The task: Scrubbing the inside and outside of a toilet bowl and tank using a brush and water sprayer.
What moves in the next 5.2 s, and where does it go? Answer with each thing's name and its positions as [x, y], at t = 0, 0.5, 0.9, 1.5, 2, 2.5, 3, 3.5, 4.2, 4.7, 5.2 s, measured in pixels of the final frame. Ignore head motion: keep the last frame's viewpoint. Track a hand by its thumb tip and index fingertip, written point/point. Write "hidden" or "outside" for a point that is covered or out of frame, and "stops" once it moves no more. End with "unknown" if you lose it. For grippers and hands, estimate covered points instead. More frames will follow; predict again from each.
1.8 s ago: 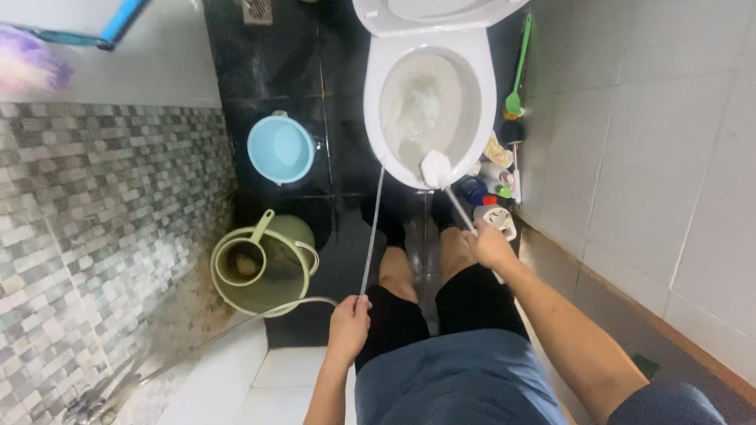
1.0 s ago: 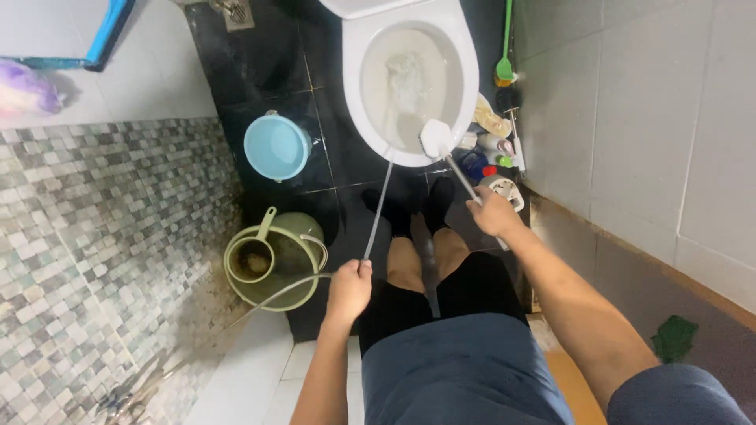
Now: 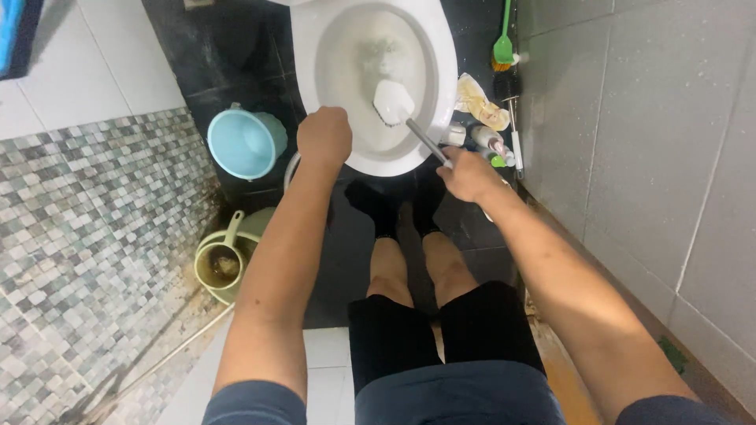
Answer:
white toilet brush with metal handle: [419, 133] [427, 114] [432, 110] [431, 131] [382, 156] [320, 124] [289, 55] [302, 112] [398, 188] [459, 194] [498, 240]
grey flexible water hose: [207, 328] [214, 276] [228, 301] [237, 299] [213, 294] [171, 291] [171, 294] [174, 287] [190, 311] [212, 337] outside
left hand: [337, 129]/[338, 132] [361, 141]/[349, 144] [368, 151]/[368, 162] [353, 155]/[365, 160] [341, 190]/[341, 199] [277, 168]/[277, 178] [268, 187]/[271, 196] [264, 195]/[269, 203] [313, 258]/[314, 264] [352, 285]/[348, 292] [376, 314]/[371, 321]
right hand: [440, 170]/[443, 153] [450, 158]/[457, 137] [451, 157]/[458, 137] [442, 176]/[452, 161] [402, 179]/[402, 170] [352, 163]/[349, 135] [324, 101]/[320, 72] [321, 118]/[314, 95] [421, 226]/[423, 196] [475, 247]/[482, 214] [496, 259]/[493, 264]

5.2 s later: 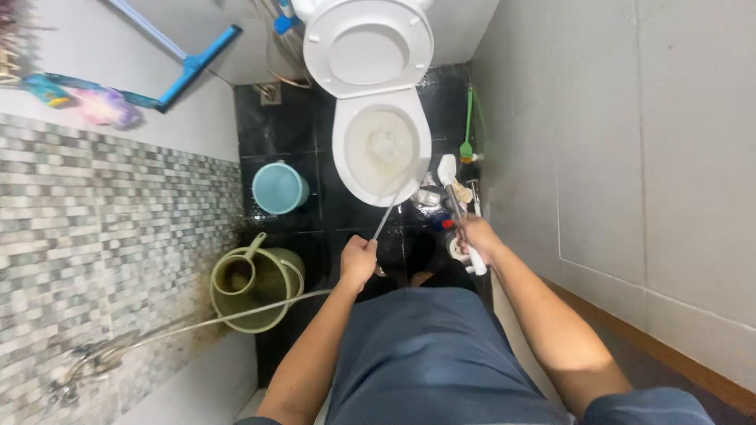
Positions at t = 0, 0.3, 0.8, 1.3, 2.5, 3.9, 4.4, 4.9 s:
white toilet brush with metal handle: [456, 205] [401, 205] [349, 222] [428, 197] outside [393, 164] [411, 141] [373, 125]
grey flexible water hose: [242, 314] [229, 327] [187, 367] [150, 353] [203, 205] hidden [253, 226] [247, 222]
white toilet lid and seat: [367, 50] [367, 50] [367, 50] [367, 50] [362, 44] [365, 96] stops
left hand: [374, 241]/[370, 249] [365, 273]/[363, 282] [317, 296]/[321, 302] [254, 223]/[257, 231] [297, 137]/[301, 147] [284, 188]/[286, 193] [300, 191]/[298, 195] [294, 180]/[294, 185]
right hand: [455, 219]/[454, 224] [393, 212]/[396, 217] [345, 229]/[342, 232] [424, 210]/[423, 217] [401, 13]/[404, 28] [395, 185]/[398, 167] [407, 163]/[419, 146] [376, 144]/[380, 133]

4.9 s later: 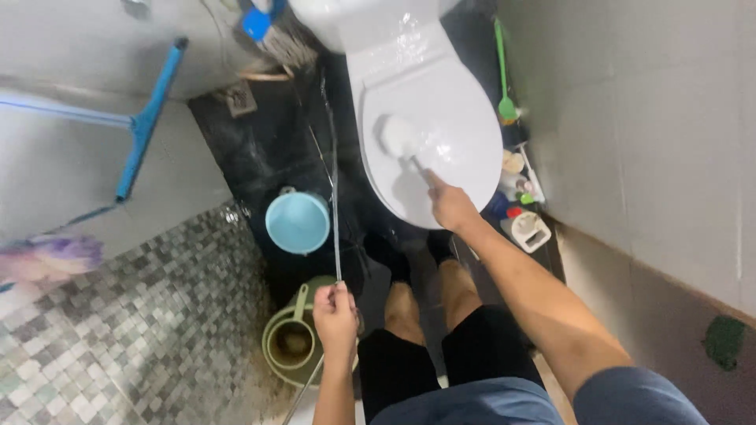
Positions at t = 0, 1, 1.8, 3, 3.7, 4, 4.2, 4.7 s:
white toilet brush with metal handle: [417, 164] outside outside [286, 54] outside outside outside outside
grey flexible water hose: [307, 385] hidden hidden outside [185, 346] [194, 335] [198, 368] [251, 380]
left hand: [341, 288]/[342, 293] [239, 341]/[249, 344] [263, 324]/[270, 332] [113, 213]/[130, 222] [158, 170]/[174, 185] [142, 243]/[156, 252] [152, 283]/[165, 290] [215, 308]/[225, 315]
right hand: [432, 193]/[428, 170] [357, 60]/[353, 22] outside [303, 106]/[327, 47] [353, 57]/[366, 68] [373, 79]/[391, 77] [449, 76]/[463, 37] [576, 67]/[583, 1]

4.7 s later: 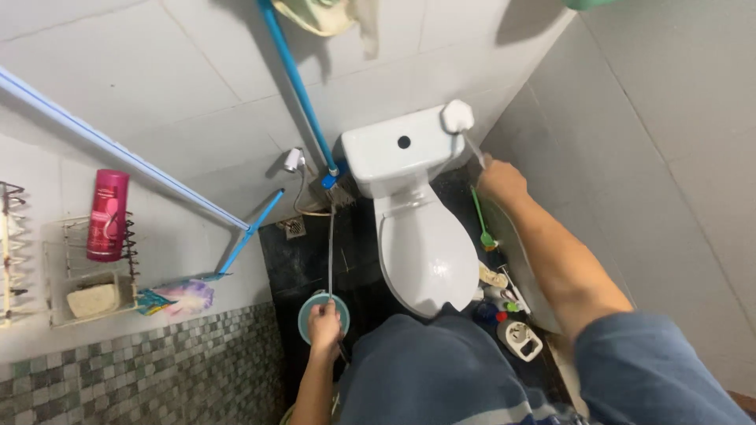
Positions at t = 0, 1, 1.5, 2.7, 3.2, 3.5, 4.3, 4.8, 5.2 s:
white toilet brush with metal handle: [472, 146] [480, 179] [452, 190] [475, 182] [461, 193] [455, 195] [438, 194] [381, 195] [378, 185]
grey flexible water hose: [343, 352] [397, 358] hidden hidden [403, 340] [404, 338] [366, 387] [343, 390] [338, 380]
left hand: [330, 301]/[333, 309] [385, 301]/[387, 307] [384, 293]/[386, 299] [395, 285]/[396, 294] [402, 273]/[401, 284] [404, 271]/[404, 280] [408, 274]/[407, 280] [381, 271]/[381, 277] [378, 269]/[379, 275]
right hand: [482, 179]/[484, 162] [473, 220]/[466, 224] [432, 201]/[437, 210] [440, 213]/[437, 219] [432, 216]/[434, 221] [433, 217]/[437, 220] [441, 218]/[443, 218] [402, 207]/[400, 208] [412, 191]/[405, 192]

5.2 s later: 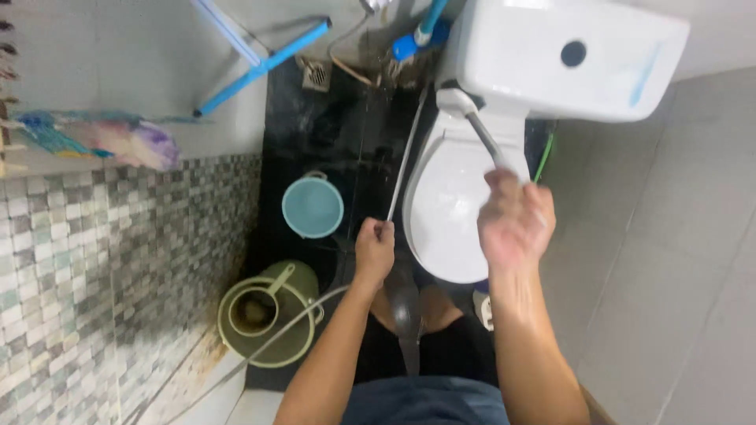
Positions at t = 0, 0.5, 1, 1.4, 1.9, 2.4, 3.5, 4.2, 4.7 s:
white toilet brush with metal handle: [483, 136] [488, 136] [534, 160] [592, 185] [589, 204] [676, 346] [702, 422] [606, 304] [584, 155]
grey flexible water hose: [278, 335] [280, 334] [314, 339] [337, 358] [356, 403] hidden outside outside outside
left hand: [390, 222]/[387, 227] [396, 224]/[392, 229] [432, 236]/[427, 238] [443, 235]/[439, 241] [453, 259]/[450, 264] [445, 281]/[437, 289] [520, 371]/[500, 363] [393, 341]/[383, 342] [314, 336]/[314, 342]
right hand: [530, 186]/[518, 179] [523, 169]/[523, 177] [518, 188]/[523, 191] [568, 227]/[566, 219] [566, 232]/[562, 228] [628, 374]/[622, 372] outside [589, 370]/[610, 330] [571, 214]/[567, 189]

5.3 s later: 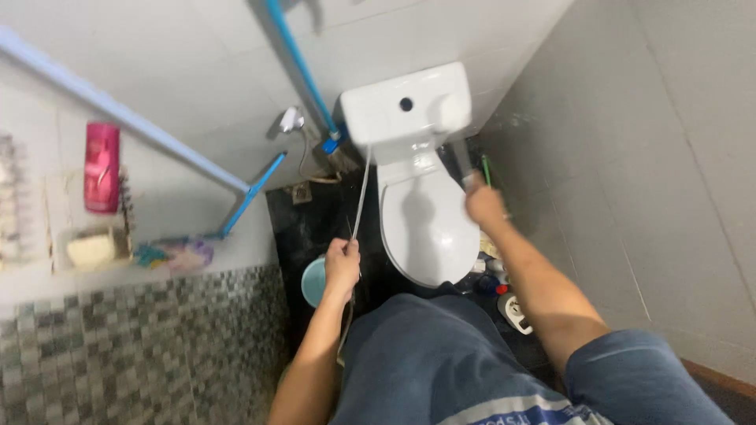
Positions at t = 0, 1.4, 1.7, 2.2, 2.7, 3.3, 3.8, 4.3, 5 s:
white toilet brush with metal handle: [461, 153] [450, 164] [496, 149] [523, 125] [470, 198] [455, 250] [439, 222] [424, 211] [389, 211]
grey flexible water hose: [346, 331] [400, 287] [425, 259] [414, 238] [422, 283] [347, 376] [324, 360] [307, 364] [297, 385]
left hand: [356, 242]/[355, 250] [411, 210]/[408, 221] [433, 194]/[430, 204] [434, 177]/[432, 186] [422, 222]/[420, 232] [397, 285]/[396, 292] [371, 289]/[371, 293] [362, 284]/[362, 288] [358, 307]/[360, 312]
right hand: [470, 188]/[474, 174] [446, 173]/[445, 167] [501, 166]/[498, 158] [537, 138]/[528, 133] [479, 220]/[479, 210] [469, 274]/[465, 256] [446, 243]/[449, 232] [438, 225]/[445, 223] [398, 203]/[401, 196]

